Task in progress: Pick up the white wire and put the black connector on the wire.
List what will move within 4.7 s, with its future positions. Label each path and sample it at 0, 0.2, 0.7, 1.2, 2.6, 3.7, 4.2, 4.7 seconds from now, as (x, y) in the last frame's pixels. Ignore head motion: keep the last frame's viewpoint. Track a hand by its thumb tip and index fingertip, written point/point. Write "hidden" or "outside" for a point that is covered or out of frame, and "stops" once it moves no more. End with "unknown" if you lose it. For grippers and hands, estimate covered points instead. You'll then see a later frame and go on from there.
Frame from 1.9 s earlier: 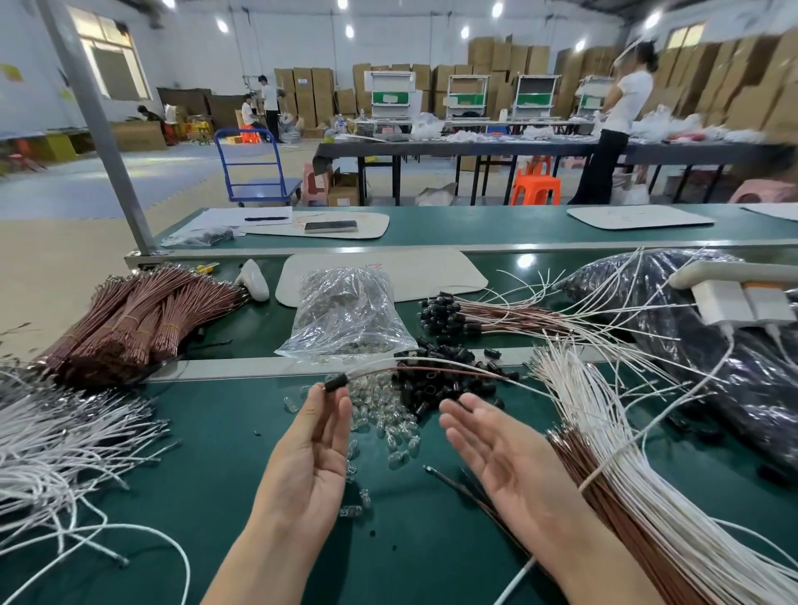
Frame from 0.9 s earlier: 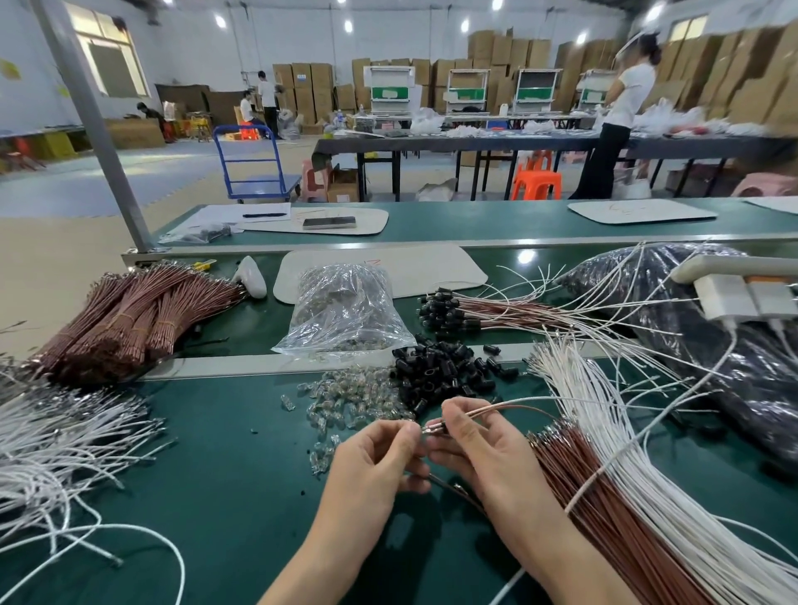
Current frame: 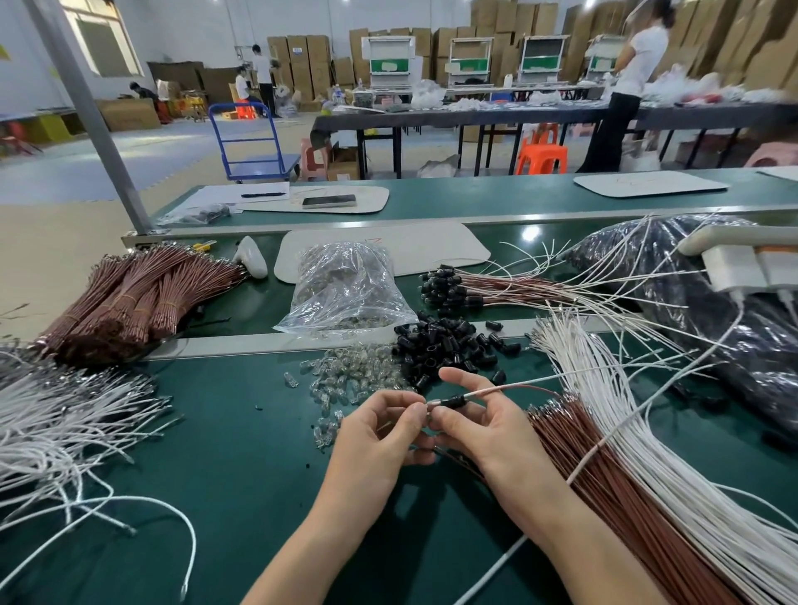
left hand: (421, 409)/(426, 409) (422, 411)/(429, 410) (422, 408)/(429, 413) (424, 406)/(430, 409) (392, 408)/(419, 399) (404, 419)/(411, 404) stops
right hand: (430, 411)/(436, 373) (430, 411)/(433, 378) (431, 409)/(437, 365) (436, 402)/(435, 372) (435, 402)/(442, 384) (431, 406)/(443, 395) (430, 407)/(443, 399) (424, 414)/(436, 406)

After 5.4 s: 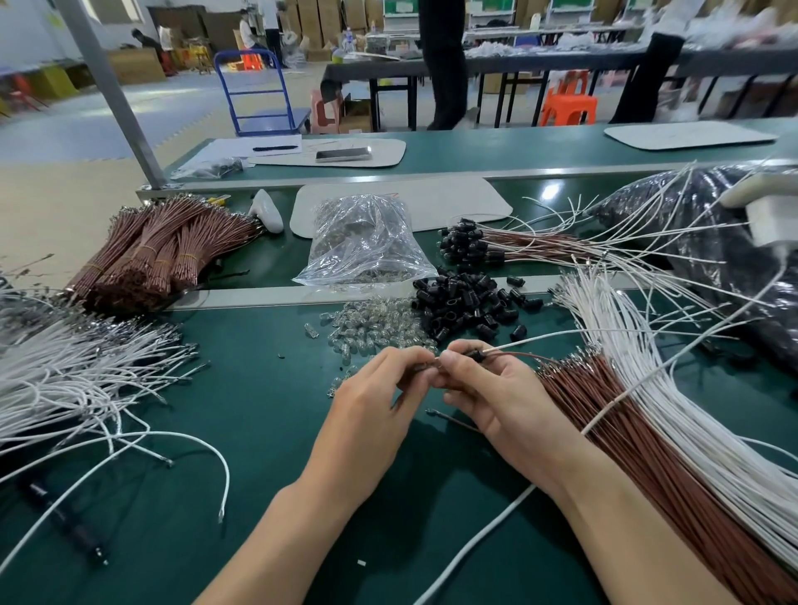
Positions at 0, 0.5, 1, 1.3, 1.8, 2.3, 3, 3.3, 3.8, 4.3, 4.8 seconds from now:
white and brown wire pair with black connector: (526, 343) (527, 350) (525, 349) (529, 349) (518, 325) (506, 327) (511, 343) (507, 358) (493, 363) (486, 363) (437, 333)
small clear bulb: (430, 363) (431, 367) (430, 368) (429, 372) (407, 351) (419, 358) hidden hidden hidden hidden hidden
left hand: (429, 374)/(434, 359) (429, 383)/(432, 360) (435, 378)/(436, 362) (435, 380)/(435, 369) (411, 360)/(409, 352) (424, 368)/(423, 357) (421, 367)/(424, 347) (422, 359)/(414, 350) (419, 352)/(396, 379) (409, 357)/(392, 394) (347, 323)/(361, 351)
right hand: (446, 359)/(445, 353) (446, 369)/(449, 359) (442, 364)/(455, 358) (443, 370)/(450, 363) (472, 332)/(452, 332) (454, 349)/(436, 338) (450, 349)/(442, 342) (440, 355)/(445, 351) (433, 356)/(433, 351) (441, 353)/(431, 353) (474, 331)/(460, 325)

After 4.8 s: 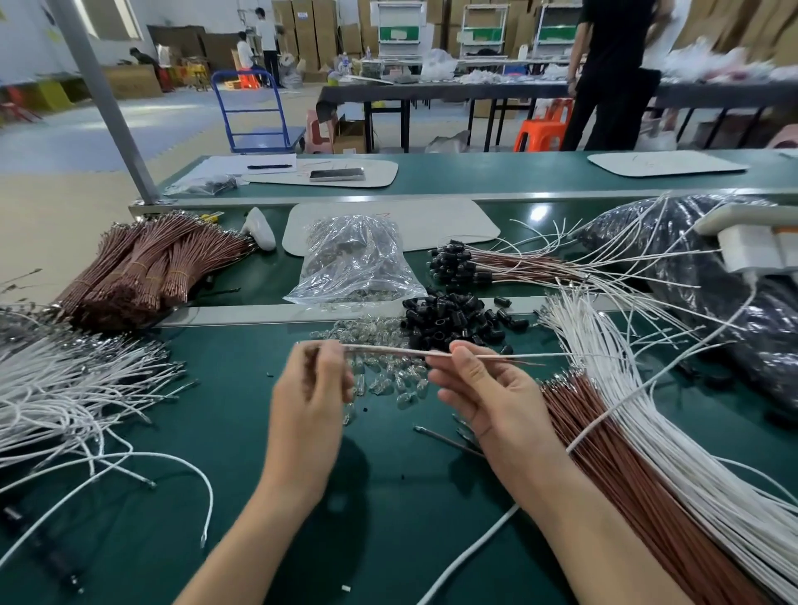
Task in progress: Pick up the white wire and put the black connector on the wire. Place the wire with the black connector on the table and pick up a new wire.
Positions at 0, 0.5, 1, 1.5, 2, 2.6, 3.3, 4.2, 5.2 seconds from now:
white and brown wire pair with black connector: (424, 353) (535, 201) (562, 255) hidden hidden hidden hidden hidden hidden
brown wire: hidden (483, 466) (483, 466) (535, 485) (430, 400) (318, 310) (371, 345) (376, 355) (357, 366)
black connector: hidden hidden hidden hidden hidden hidden (452, 336) (465, 338) (435, 355)
left hand: (336, 342)/(349, 370) (436, 249)/(435, 235) (487, 268)/(477, 252) (485, 464)/(492, 437) (401, 386)/(399, 388) (284, 353)/(287, 363) (319, 368)/(331, 354) (323, 365)/(330, 362) (315, 371)/(320, 362)
right hand: (460, 351)/(447, 345) (616, 168)/(593, 166) (626, 251)/(613, 249) (542, 347)/(543, 336) (503, 342)/(494, 327) (428, 359)/(427, 347) (445, 345)/(442, 334) (454, 345)/(451, 325) (434, 361)/(427, 342)

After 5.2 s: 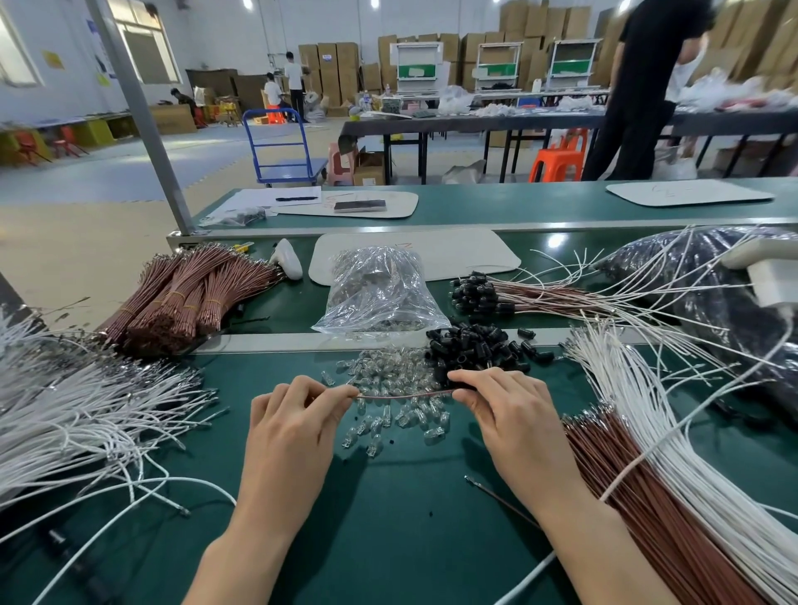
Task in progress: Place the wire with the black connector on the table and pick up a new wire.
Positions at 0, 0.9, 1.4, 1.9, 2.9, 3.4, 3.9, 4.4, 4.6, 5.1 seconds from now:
brown wire: (380, 397) (392, 412) (414, 405) (419, 405) (646, 401) (691, 422) (738, 445) (728, 439) (724, 438) (714, 433)
black connector: (459, 388) (423, 409) (440, 397) (431, 402) (552, 344) (661, 343) (667, 344) (648, 341) (644, 341) (640, 342)
white wire: hidden hidden hidden hidden hidden hidden hidden (576, 405) (558, 437) (563, 390)
left hand: (341, 401)/(347, 392) (392, 421)/(395, 412) (384, 415)/(388, 417) (388, 422)/(390, 420) (401, 422)/(404, 407) (614, 365)/(591, 388) (619, 359)/(612, 384) (523, 319)/(528, 334) (528, 352)/(526, 373) (488, 302)/(499, 312)
right hand: (459, 394)/(451, 374) (424, 415)/(417, 399) (440, 399)/(430, 382) (433, 402)/(423, 388) (551, 350)/(554, 331) (661, 343)/(666, 334) (664, 341)/(669, 333) (642, 339)/(649, 329) (640, 341)/(646, 329) (636, 340)/(639, 328)

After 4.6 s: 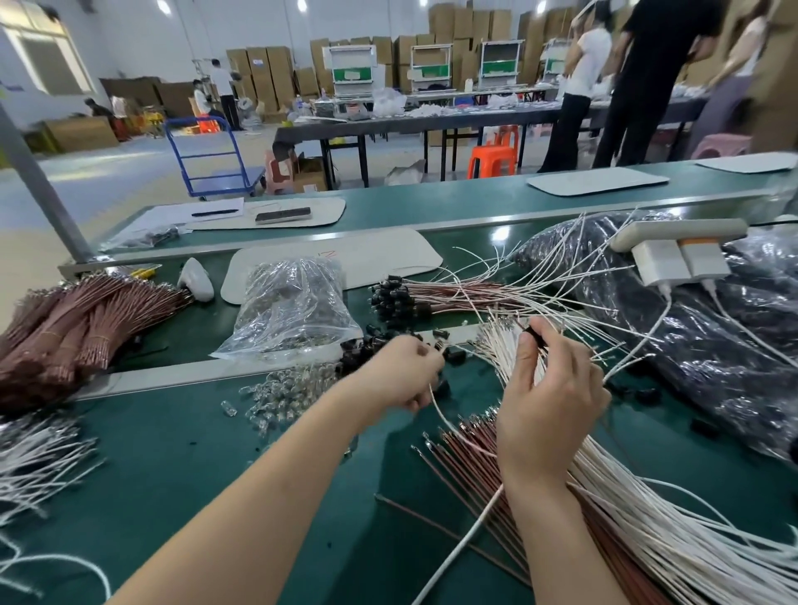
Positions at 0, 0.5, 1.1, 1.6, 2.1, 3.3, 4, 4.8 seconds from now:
brown wire: (607, 422) (599, 418) (537, 403) (533, 398) (488, 392) (449, 413) (405, 412) (356, 410)
black connector: (534, 334) (531, 335) (454, 354) (451, 354) (410, 377) (352, 420) (335, 431) (317, 415)
white wire: (468, 440) (471, 390) (340, 430) (274, 428) (235, 429) (232, 443) (248, 452) (248, 441)
left hand: (434, 355)/(434, 377) (391, 309)/(404, 318) (232, 385)/(223, 360) (348, 413)/(360, 410) (287, 415)/(293, 411) (314, 427)/(315, 420) (325, 436)/(331, 422) (303, 423)/(311, 406)
right hand: (529, 335)/(536, 322) (525, 335)/(530, 322) (448, 363)/(454, 342) (446, 362)/(444, 341) (403, 389)/(404, 347) (352, 431)/(349, 378) (369, 394)/(371, 363) (365, 412)/(364, 402)

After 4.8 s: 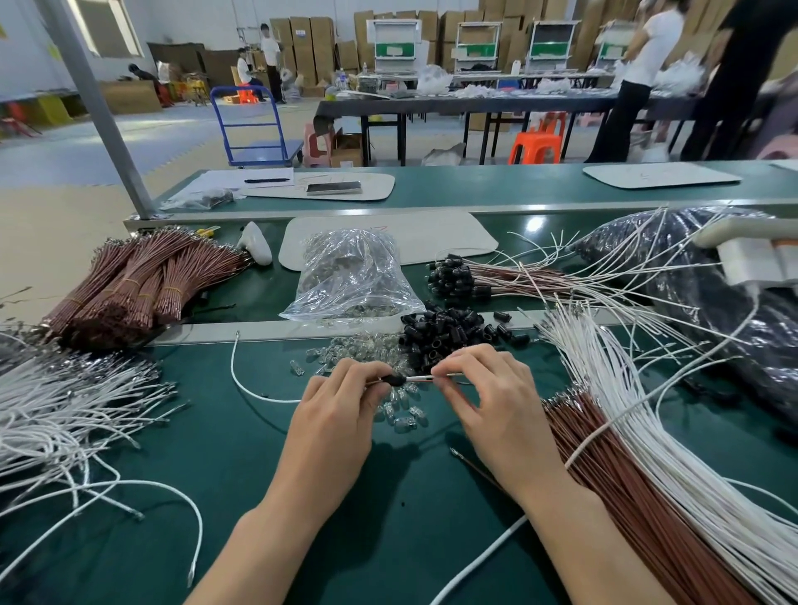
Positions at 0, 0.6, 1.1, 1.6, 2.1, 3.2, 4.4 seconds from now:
brown wire: (430, 379) (446, 362) (420, 335) (408, 332) (468, 365) (507, 350) (487, 345)
black connector: (394, 379) (380, 368) (343, 343) (328, 346) (402, 380) (436, 375) (434, 371)
white wire: (327, 397) (380, 368) (464, 329) (491, 334) (560, 367) (574, 377) (576, 372)
left hand: (382, 385)/(386, 370) (367, 372)/(369, 358) (326, 352)/(328, 336) (315, 355)/(322, 339) (386, 383)/(398, 373) (391, 383)/(404, 385) (383, 385)/(388, 414)
right hand: (438, 382)/(436, 372) (510, 346)/(505, 344) (604, 324)/(597, 323) (649, 345)/(678, 323) (415, 371)/(404, 358) (414, 381)/(427, 361) (411, 376)/(424, 349)

